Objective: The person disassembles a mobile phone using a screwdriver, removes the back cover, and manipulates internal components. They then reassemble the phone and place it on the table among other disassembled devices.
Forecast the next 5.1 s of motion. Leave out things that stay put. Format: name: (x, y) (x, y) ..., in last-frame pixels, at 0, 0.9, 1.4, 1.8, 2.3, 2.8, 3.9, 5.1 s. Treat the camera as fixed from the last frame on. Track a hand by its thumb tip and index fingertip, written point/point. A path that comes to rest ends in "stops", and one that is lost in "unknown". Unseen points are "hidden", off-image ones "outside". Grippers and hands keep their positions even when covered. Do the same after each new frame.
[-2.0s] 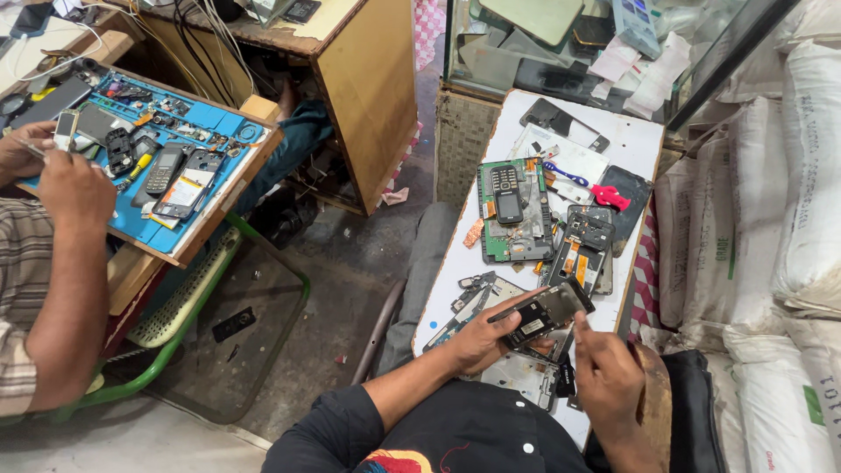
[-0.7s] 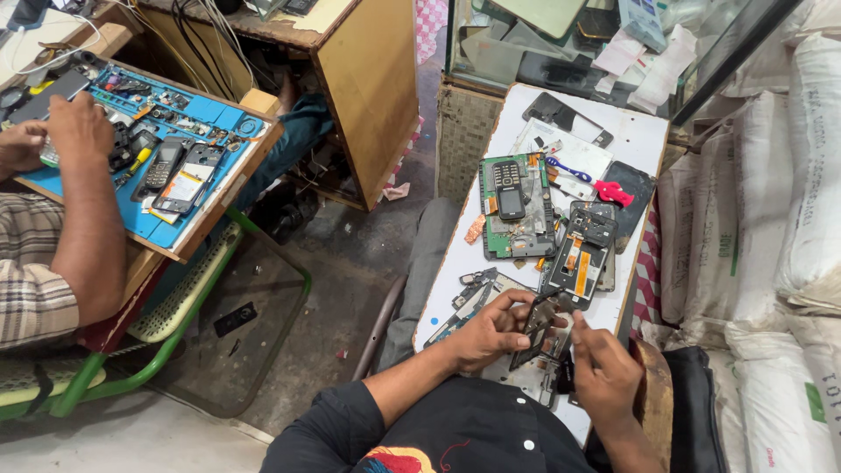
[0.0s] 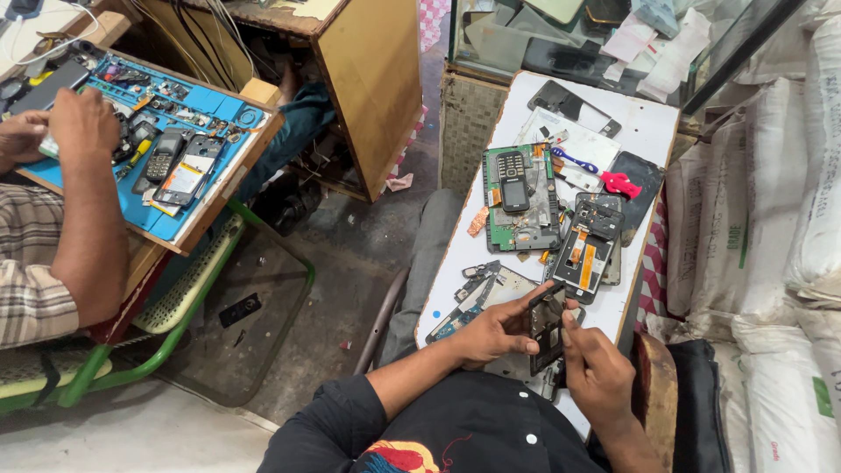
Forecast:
gray cleaning toothbrush: (578, 334) (578, 326) (578, 323) (574, 321) (576, 318) (581, 314) hidden hidden
left hand: (537, 352)/(554, 284) (537, 352)/(550, 281) (537, 347)/(548, 276) (534, 346)/(546, 277) (538, 338)/(547, 272) (546, 335)/(556, 270) (546, 338)/(554, 276) (542, 340)/(554, 279)
right hand: (565, 337)/(565, 311) (572, 333)/(571, 310) (571, 329)/(572, 306) (567, 329)/(569, 302) (574, 327)/(571, 297) (579, 331)/(580, 298) (571, 332)/(563, 308) (559, 345)/(559, 321)

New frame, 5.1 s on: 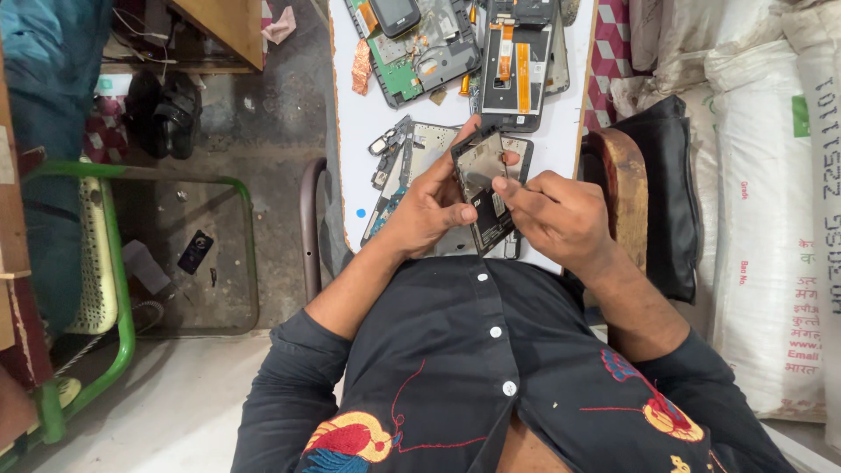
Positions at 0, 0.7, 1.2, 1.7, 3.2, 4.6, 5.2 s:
gray cleaning toothbrush: hidden (547, 198) (544, 190) (544, 192) (574, 159) (551, 168) (544, 183)
left hand: (476, 213)/(480, 118) (480, 239)/(498, 138) (489, 250)/(501, 141) (497, 256)/(503, 150) (466, 193)/(491, 136) stops
right hand: (508, 200)/(495, 176) (508, 200)/(525, 190) (509, 211)/(510, 196) (512, 214)/(513, 205) (562, 159)/(544, 165) (569, 137)/(527, 159) (553, 148)/(520, 163)

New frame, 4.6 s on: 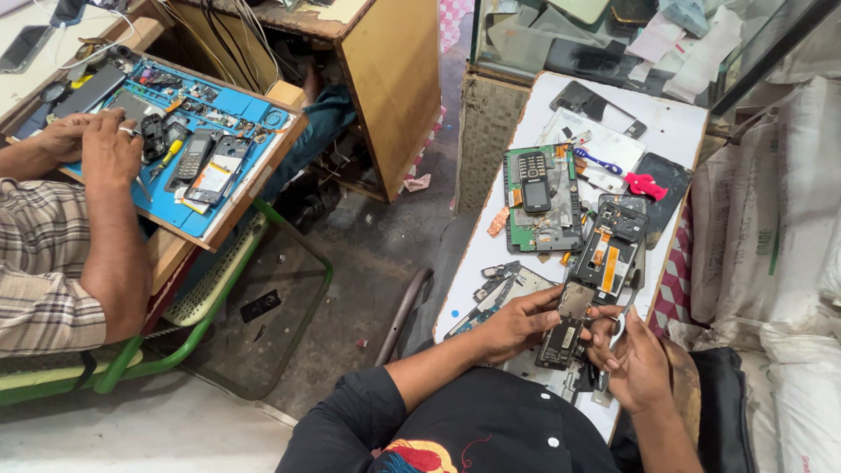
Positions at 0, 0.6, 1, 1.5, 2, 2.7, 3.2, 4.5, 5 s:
gray cleaning toothbrush: (618, 328) (609, 337) (607, 340) (607, 342) (608, 334) (610, 331) (611, 332) (629, 328) (579, 325)
left hand: (556, 314)/(578, 290) (554, 312)/(574, 287) (558, 318)/(566, 271) (561, 324)/(576, 286) (554, 306)/(573, 293) (552, 305)/(573, 294) (555, 305)/(575, 294) (554, 304)/(580, 296) (548, 305)/(574, 289)
right hand: (638, 311)/(600, 314) (624, 313)/(594, 315) (624, 314)/(591, 312) (624, 315)/(591, 310) (624, 315)/(591, 311) (625, 315)/(590, 309) (624, 314)/(591, 310) (632, 323)/(606, 305) (589, 344)/(580, 308)

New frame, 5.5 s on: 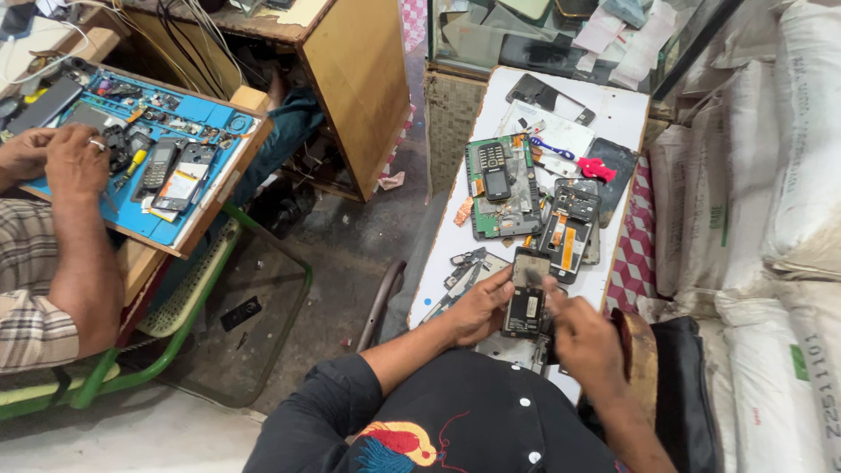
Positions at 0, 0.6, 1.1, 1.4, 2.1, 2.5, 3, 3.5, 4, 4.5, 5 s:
black and silver phone chassis: (527, 293) (527, 294) (526, 297) (525, 296) (531, 296) (529, 297) (531, 298) (528, 296) (527, 297) (523, 292) (521, 261)
left hand: (510, 281)/(537, 266) (510, 284)/(537, 264) (509, 286)/(539, 266) (509, 283)/(539, 264) (514, 287)/(542, 268) (513, 288)/(540, 268) (514, 290)/(540, 268) (512, 287)/(539, 266) (511, 288)/(537, 266) (502, 282)/(534, 259) (493, 247)/(542, 243)
right hand: (555, 313)/(544, 279) (551, 318)/(538, 287) (548, 321)/(536, 288) (546, 323)/(534, 292) (555, 321)/(539, 292) (557, 324)/(542, 292) (558, 319)/(548, 291) (550, 325)/(537, 295) (556, 321)/(543, 291) (546, 325)/(530, 300) (556, 323)/(543, 295)

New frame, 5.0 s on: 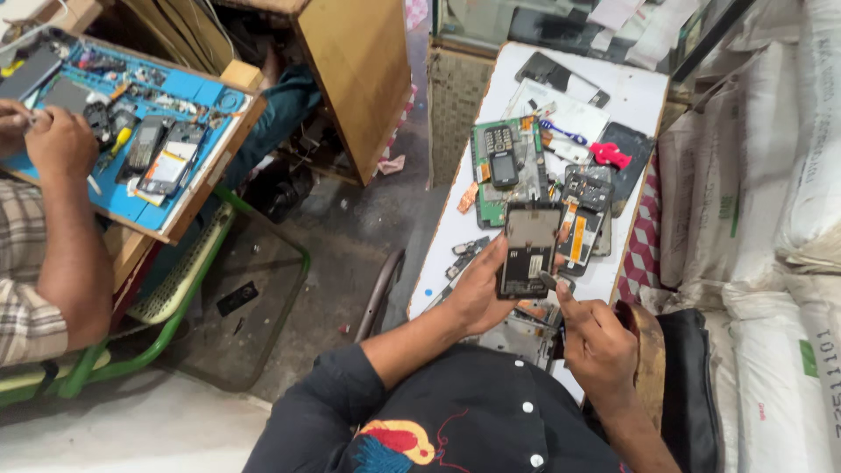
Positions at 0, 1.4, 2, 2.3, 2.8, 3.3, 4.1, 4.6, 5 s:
black and silver phone chassis: (530, 250) (505, 242) (515, 247) (520, 259) (531, 275) (532, 284) (533, 302) (439, 230) (524, 215)
gray cleaning toothbrush: (566, 300) (559, 312) (574, 309) (568, 315) (560, 326) (582, 323) (609, 312) (639, 289) (624, 286)
left hand: (501, 235)/(553, 231) (513, 247)/(529, 219) (524, 250)/(524, 236) (531, 258)/(533, 253) (540, 270)/(539, 234) (541, 278)/(543, 243) (543, 300)/(546, 275) (445, 239)/(437, 211) (512, 234)/(503, 186)
right hand: (565, 314)/(553, 285) (553, 318)/(538, 300) (565, 310)/(550, 286) (561, 316)/(545, 294) (553, 330)/(541, 319) (575, 323)/(558, 306) (603, 317)/(598, 295) (632, 290)/(650, 265) (624, 288)/(645, 262)

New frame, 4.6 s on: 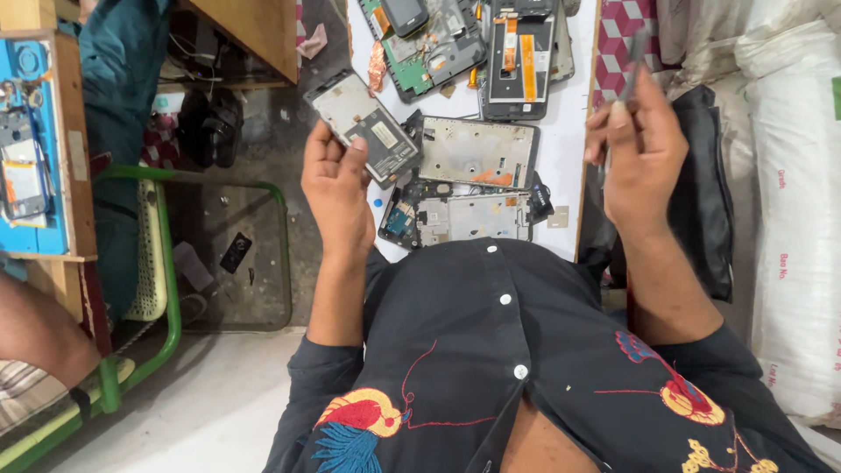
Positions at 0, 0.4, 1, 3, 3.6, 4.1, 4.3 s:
black and silver phone chassis: (363, 127) (459, 62) (462, 18) (474, 26) stops
gray cleaning toothbrush: (623, 105) (606, 107) (600, 111) (607, 126) (604, 116) (603, 115) (598, 112)
left hand: (362, 141)/(340, 108) (442, 98)/(407, 35) (456, 32)/(432, 16) (386, 276)/(379, 273) (381, 257)/(375, 253) (489, 323)/(489, 299) (531, 336)/(531, 311)
right hand: (614, 111)/(632, 66) (606, 110)/(629, 61) (596, 124)/(613, 77) (603, 128)/(616, 81) (603, 120)/(615, 75) (596, 126)/(609, 79) (593, 128)/(607, 83)

